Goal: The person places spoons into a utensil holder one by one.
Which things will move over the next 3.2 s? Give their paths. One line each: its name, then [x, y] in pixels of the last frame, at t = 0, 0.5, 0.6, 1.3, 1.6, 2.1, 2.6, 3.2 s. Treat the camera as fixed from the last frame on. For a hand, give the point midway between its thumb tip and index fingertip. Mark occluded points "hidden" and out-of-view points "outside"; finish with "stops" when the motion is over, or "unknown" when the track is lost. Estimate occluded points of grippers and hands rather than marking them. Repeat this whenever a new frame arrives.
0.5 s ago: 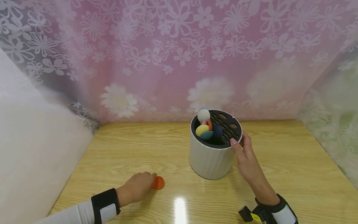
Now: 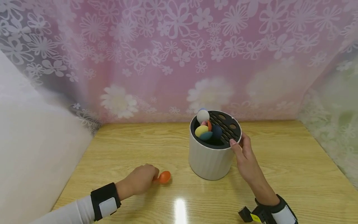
orange plastic spoon: [158, 180] [178, 121] [185, 116] [205, 105] [206, 110] [200, 123] stops
white utensil holder with black top: [213, 148] [213, 148] [213, 148] [213, 148] [213, 148] [213, 148] [213, 148] [205, 153]
left hand: [156, 179] [182, 124] [191, 116] [212, 102] [208, 110] [209, 105] [199, 117] [190, 138]

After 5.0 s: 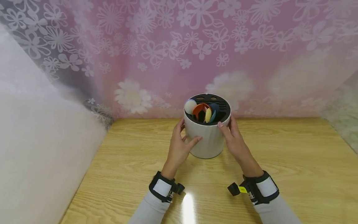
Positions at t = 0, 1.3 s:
right hand: [225, 115] [222, 123]

